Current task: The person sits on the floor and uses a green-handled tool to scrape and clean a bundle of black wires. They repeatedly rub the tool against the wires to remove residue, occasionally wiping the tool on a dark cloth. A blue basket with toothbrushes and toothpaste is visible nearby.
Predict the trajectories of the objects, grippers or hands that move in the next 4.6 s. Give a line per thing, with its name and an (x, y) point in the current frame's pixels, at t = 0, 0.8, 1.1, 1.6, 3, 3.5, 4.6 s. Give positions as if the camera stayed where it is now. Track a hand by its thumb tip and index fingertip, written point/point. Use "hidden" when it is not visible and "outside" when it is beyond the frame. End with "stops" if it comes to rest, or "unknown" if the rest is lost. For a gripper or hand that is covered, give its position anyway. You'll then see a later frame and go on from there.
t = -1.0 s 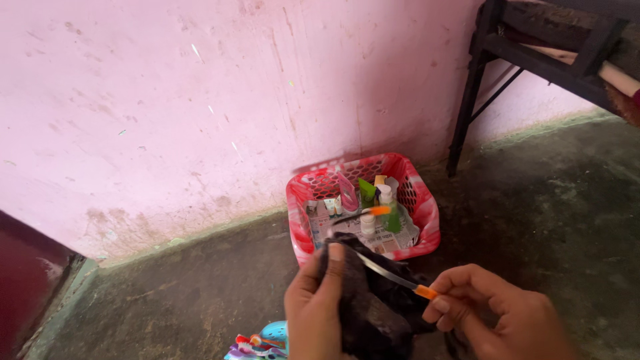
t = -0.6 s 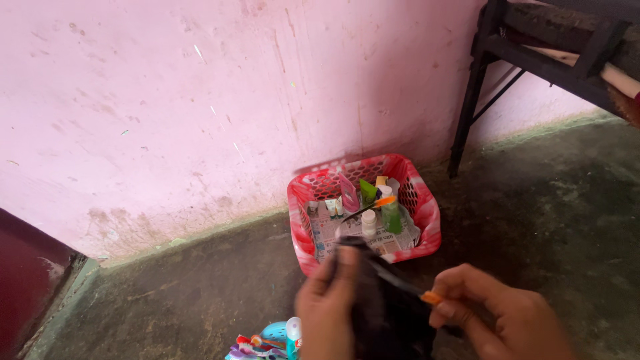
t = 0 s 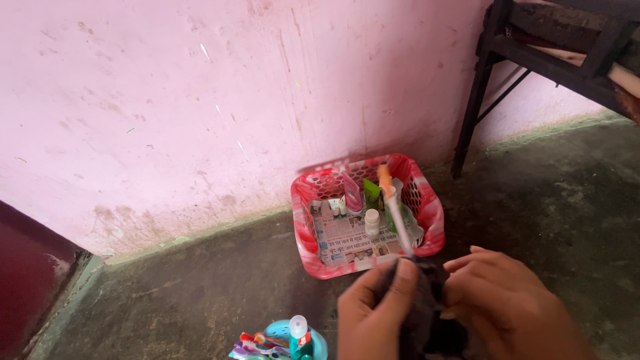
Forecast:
dark cloth: (425, 305) (399, 301) (381, 314) (368, 309) (373, 309) (346, 294) (362, 299)
metal tongue cleaner with orange tips: (407, 245) (399, 266) (401, 298) (396, 322) (399, 305) (382, 287) (390, 286)
left hand: (406, 266)/(420, 265) (398, 265)/(399, 264) (348, 246)/(358, 242) (326, 250)/(349, 253) (343, 242)/(361, 242) (298, 247)/(325, 241) (316, 245)/(338, 240)
right hand: (454, 307)/(451, 293) (428, 326)/(425, 302) (424, 339)/(426, 330) (416, 355)/(421, 348) (416, 338)/(415, 334) (413, 324)/(406, 308) (430, 326)/(411, 297)

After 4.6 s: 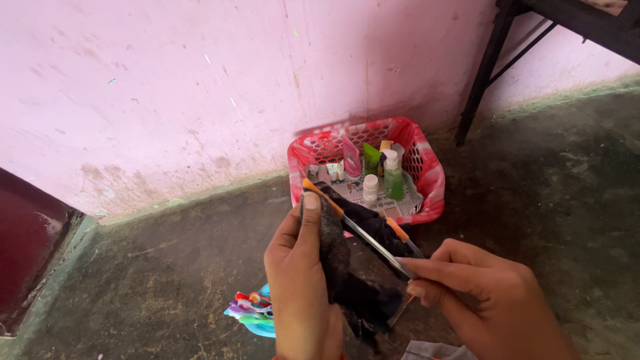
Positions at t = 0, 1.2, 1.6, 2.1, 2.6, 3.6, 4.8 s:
dark cloth: (355, 262) (324, 255) (360, 261) (359, 262) (356, 258) (404, 260) (406, 263)
metal tongue cleaner with orange tips: (385, 250) (385, 237) (383, 263) (395, 260) (393, 255) (406, 235) (407, 219)
left hand: (307, 205)/(331, 201) (271, 216)/(299, 220) (307, 210)/(340, 206) (319, 214)/(339, 213) (325, 215)/(340, 219) (381, 208)/(399, 214) (420, 223)/(421, 223)
right hand: (426, 290)/(407, 261) (425, 280)/(414, 256) (408, 299)/(399, 276) (421, 291)/(413, 268) (424, 294)/(413, 270) (414, 279)/(419, 259) (439, 252)/(447, 253)

